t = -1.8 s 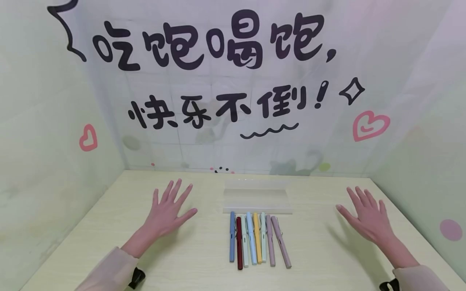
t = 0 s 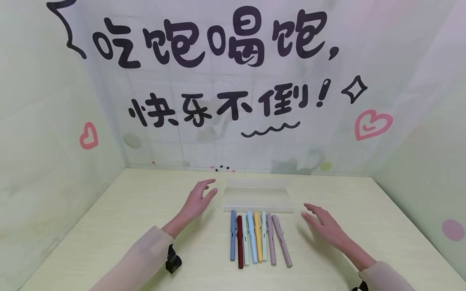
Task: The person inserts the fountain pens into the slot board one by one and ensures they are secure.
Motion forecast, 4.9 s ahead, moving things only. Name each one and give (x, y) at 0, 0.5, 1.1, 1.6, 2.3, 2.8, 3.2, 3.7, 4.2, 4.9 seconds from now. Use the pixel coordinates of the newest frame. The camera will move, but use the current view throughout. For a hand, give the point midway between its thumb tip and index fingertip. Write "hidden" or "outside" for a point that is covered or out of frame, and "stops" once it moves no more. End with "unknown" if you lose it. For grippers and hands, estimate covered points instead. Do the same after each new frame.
mauve fountain pen: (282, 241) (282, 241) (282, 241) (282, 241) (283, 241) (287, 245) (290, 242) (290, 233) (292, 222) (295, 208)
left hand: (210, 184) (212, 179) (217, 176) (219, 176) stops
right hand: (297, 209) (288, 212) (278, 217) (273, 219) (270, 221) (272, 222) (273, 220) (275, 210) (278, 200) (284, 187)

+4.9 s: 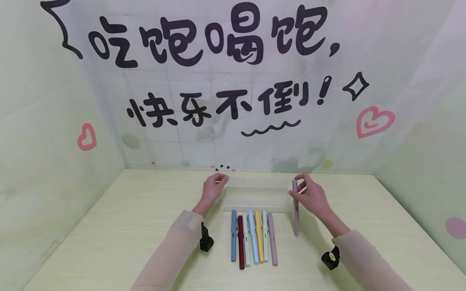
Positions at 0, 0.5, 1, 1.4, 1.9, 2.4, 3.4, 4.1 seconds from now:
mauve fountain pen: (296, 208) (299, 192) (297, 183) (293, 182) (292, 183) stops
right hand: (285, 186) (290, 172) (288, 166) (286, 165) (283, 166) (281, 170) (280, 170) (284, 171)

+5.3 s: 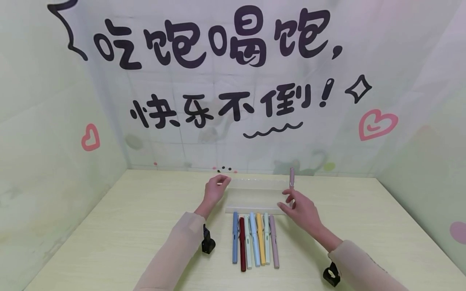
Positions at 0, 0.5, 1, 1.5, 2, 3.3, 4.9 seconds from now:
mauve fountain pen: (275, 242) (275, 242) (275, 242) (275, 241) (282, 243) (280, 229) (288, 192)
right hand: (274, 199) (269, 211) (264, 217) (263, 220) (268, 221) (269, 204) (282, 172)

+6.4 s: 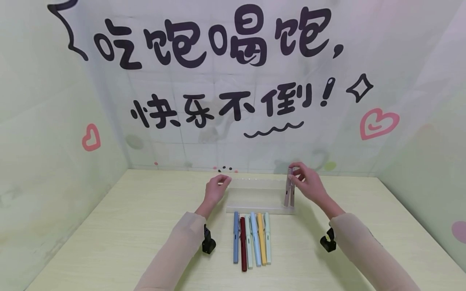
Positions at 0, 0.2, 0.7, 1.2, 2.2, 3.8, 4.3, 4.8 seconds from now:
right hand: (282, 172) (281, 173) (280, 172) (279, 172) (280, 171) (268, 207) (265, 213) (261, 215)

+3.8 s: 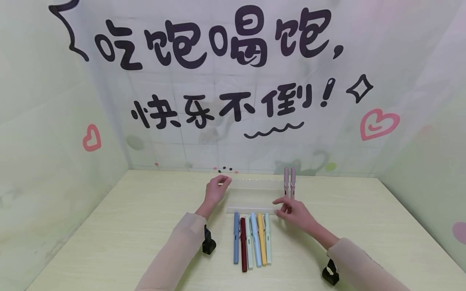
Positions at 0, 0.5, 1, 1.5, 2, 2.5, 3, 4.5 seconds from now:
pale mint fountain pen: (268, 238) (268, 238) (268, 238) (271, 239) (283, 239) (286, 239) (282, 235) (274, 210)
right hand: (268, 208) (265, 213) (261, 216) (260, 219) (262, 220) (262, 221) (261, 214) (265, 185)

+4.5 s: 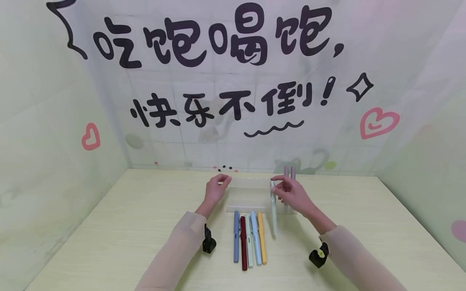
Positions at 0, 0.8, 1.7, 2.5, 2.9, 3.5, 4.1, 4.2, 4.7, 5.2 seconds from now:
pale mint fountain pen: (274, 209) (278, 196) (283, 186) stops
right hand: (265, 184) (271, 173) (280, 165) (278, 170) (276, 171) stops

